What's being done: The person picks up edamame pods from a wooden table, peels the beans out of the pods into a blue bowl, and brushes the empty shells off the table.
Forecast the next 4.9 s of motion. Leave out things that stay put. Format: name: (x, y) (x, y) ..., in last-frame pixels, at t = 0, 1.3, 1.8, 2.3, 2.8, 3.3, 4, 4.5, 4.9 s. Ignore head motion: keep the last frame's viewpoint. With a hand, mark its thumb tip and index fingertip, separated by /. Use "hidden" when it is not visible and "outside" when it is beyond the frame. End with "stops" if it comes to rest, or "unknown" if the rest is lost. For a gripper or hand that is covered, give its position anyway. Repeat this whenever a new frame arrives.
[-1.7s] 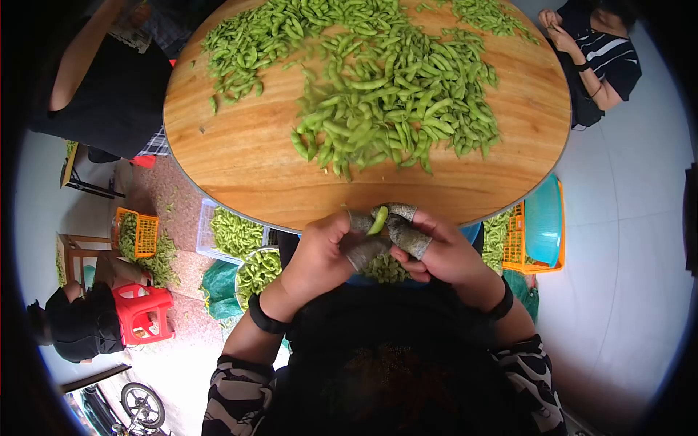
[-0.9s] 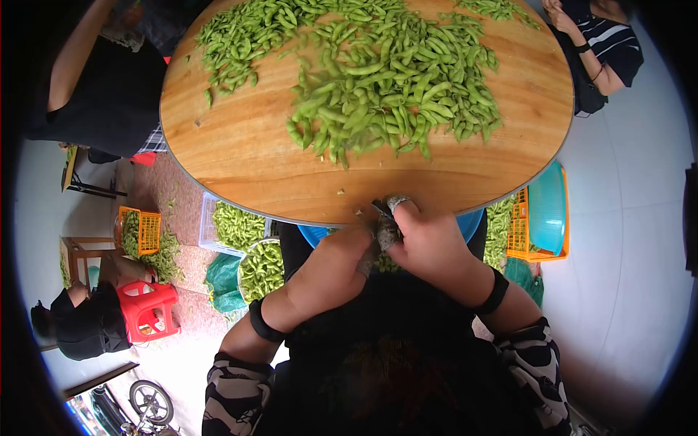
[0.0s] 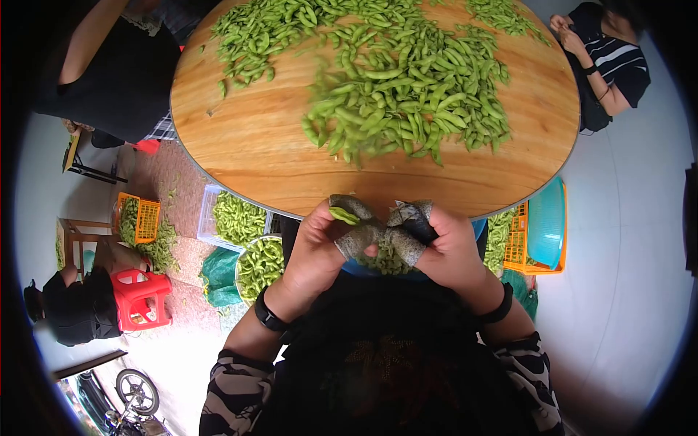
small dark blade tool: (412, 218) (398, 217) (400, 214) (401, 215) (399, 223) (395, 220) (379, 220) (407, 162) (539, 231)
green edamame pod: (344, 215) (381, 215) (384, 213) (379, 207) (378, 215) (374, 235) (277, 200) hidden hidden
left hand: (372, 236)/(366, 212) (362, 236)/(362, 226) (377, 229)/(380, 228) (372, 227)/(369, 222) (360, 227)/(372, 222) (355, 254)/(376, 241) (273, 211)/(281, 199) (290, 181)/(286, 163) (375, 238)/(373, 220)
right hand: (391, 239)/(393, 222) (395, 242)/(376, 213) (400, 233)/(381, 215) (399, 233)/(384, 204) (399, 242)/(382, 211) (381, 243)/(375, 224) (380, 229)/(374, 212) (401, 174)/(399, 154) (539, 232)/(539, 223)

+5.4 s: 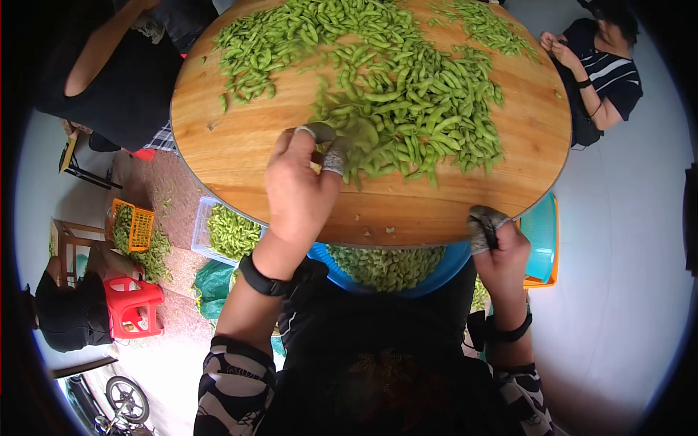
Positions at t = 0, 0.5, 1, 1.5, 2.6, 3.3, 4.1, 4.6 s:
small dark blade tool: (487, 230) (397, 222) (406, 222) (403, 224) (406, 239) (400, 264) (395, 248) (385, 251)
green edamame pod: hidden (374, 211) (360, 193) (385, 217) (387, 240) (360, 261) (341, 257) (365, 261)
left hand: (332, 156)/(323, 149) (356, 200)/(359, 195) (370, 219)/(377, 201) (371, 243)/(381, 229) (374, 272)/(376, 272) (342, 285)/(347, 281) (329, 270)/(335, 273) (363, 274)/(368, 275)
right hand: (473, 227)/(478, 212) (400, 227)/(402, 211) (396, 238)/(397, 212) (404, 250)/(392, 222) (390, 260)/(400, 221) (395, 278)/(398, 257) (381, 269)/(377, 254) (372, 276)/(378, 255)

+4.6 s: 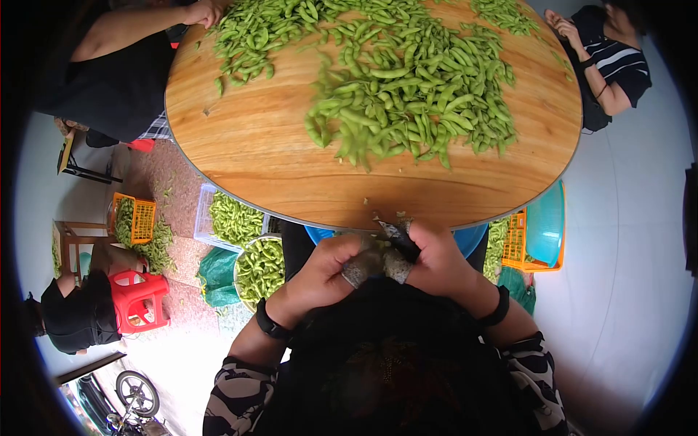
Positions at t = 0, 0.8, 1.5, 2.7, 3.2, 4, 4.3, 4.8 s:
small dark blade tool: (397, 238) (414, 146) (409, 220) (412, 234) (418, 231) (420, 247) (411, 241) (457, 158)
green edamame pod: hidden hidden (383, 207) (397, 231) (388, 248) (382, 241) (402, 285) hidden
left hand: (374, 263)/(379, 264) (293, 219)/(289, 211) (382, 236)/(384, 218) (380, 259)/(390, 243) (368, 267)/(379, 275) (364, 260)/(369, 254) (382, 286)/(394, 291) (225, 216)/(208, 200)
right hand: (384, 265)/(389, 242) (417, 154)/(417, 140) (409, 246)/(392, 218) (410, 244)/(412, 214) (404, 258)/(403, 237) (413, 256)/(418, 231) (403, 271)/(391, 263) (449, 172)/(462, 158)

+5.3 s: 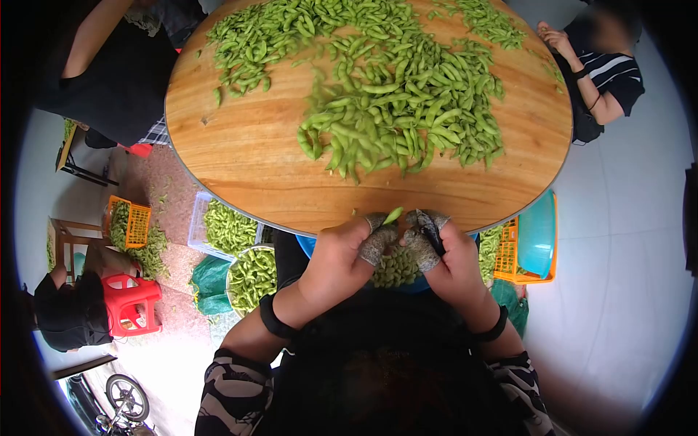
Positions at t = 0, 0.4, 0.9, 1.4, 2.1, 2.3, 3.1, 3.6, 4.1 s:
small dark blade tool: (430, 233) (403, 241) (399, 256) (408, 248) (405, 257) (402, 260) (406, 257) (420, 231) (465, 180)
green edamame pod: (392, 217) (381, 227) (380, 253) (387, 249) (389, 278) (384, 275) (377, 254) (281, 213) hidden
left hand: (380, 248)/(386, 232) (379, 254)/(382, 239) (366, 272)/(371, 266) (377, 273)/(380, 269) (357, 293)/(370, 289) (358, 296)/(372, 290) (362, 267)/(370, 233) (271, 241)/(276, 216) (295, 220)/(293, 200)
right hand: (411, 248)/(415, 221) (401, 264)/(392, 246) (405, 269)/(382, 259) (411, 267)/(389, 246) (399, 275)/(408, 252) (393, 280)/(405, 259) (387, 277)/(388, 261) (400, 256)/(410, 237) (447, 184)/(454, 174)

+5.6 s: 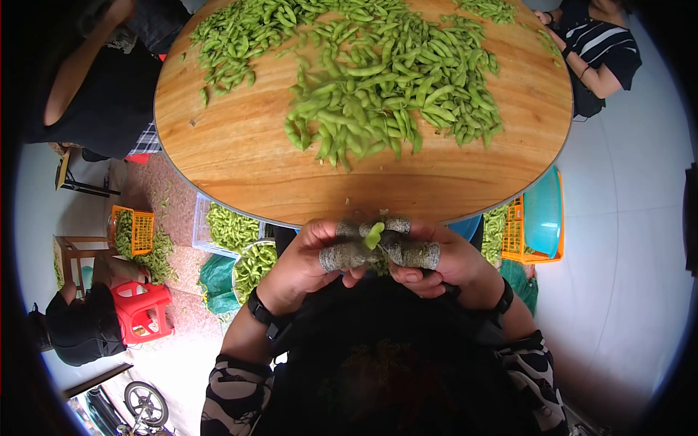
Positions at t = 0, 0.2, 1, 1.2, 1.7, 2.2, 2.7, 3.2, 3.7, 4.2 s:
small dark blade tool: (395, 239) (394, 240) (412, 218) (414, 228) (401, 248) (394, 237) (426, 136) (414, 212) (393, 230) (389, 231)
green edamame pod: (374, 234) (372, 233) (382, 207) (387, 218) (368, 230) (364, 249) hidden hidden hidden hidden
left hand: (360, 253)/(366, 242) (381, 246)/(385, 237) (368, 234)/(378, 237) (365, 237)/(374, 237) (353, 259)/(358, 259) (359, 272)/(366, 266) (206, 222)/(192, 227) (367, 249)/(378, 233) (356, 243)/(363, 233) (348, 245)/(361, 229)
right hand: (398, 251)/(376, 241) (397, 259)/(376, 243) (411, 235)/(399, 214) (404, 233)/(405, 205) (394, 264)/(397, 247) (380, 259)/(381, 250) (424, 147)/(429, 129) (399, 233)/(389, 212) (394, 245)/(375, 215) (388, 249)/(377, 244)

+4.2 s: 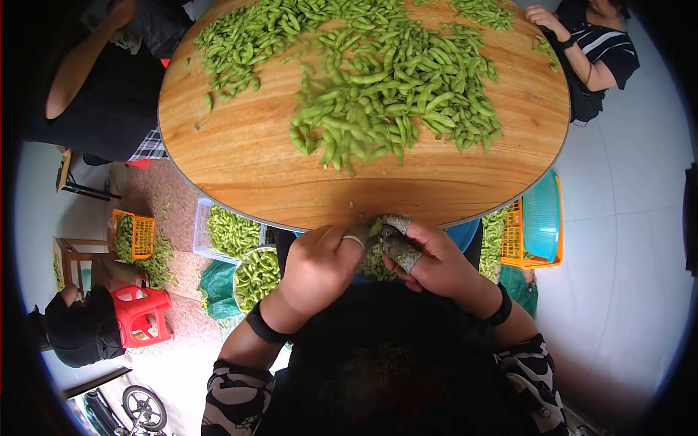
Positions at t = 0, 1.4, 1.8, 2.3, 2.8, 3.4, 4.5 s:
small dark blade tool: (392, 233) (434, 146) (448, 173) (430, 183) (432, 157) (412, 209) (397, 237)
green edamame pod: hidden hidden (406, 180) (372, 167) (332, 153) (388, 226) (377, 235)
curved green edamame pod: hidden hidden (396, 168) (398, 165) (400, 162) (407, 144) (407, 144)
left hand: (352, 248)/(365, 231) (261, 222)/(249, 216) (378, 181)/(364, 151) (354, 177)/(350, 176) (349, 181)/(345, 162) (381, 250)/(386, 240) (365, 261)/(371, 253)
right hand: (391, 251)/(380, 246) (422, 153)/(433, 144) (426, 188)/(427, 177) (412, 191)/(417, 172) (414, 169)/(419, 150) (397, 229)/(391, 215) (399, 256)/(375, 240)

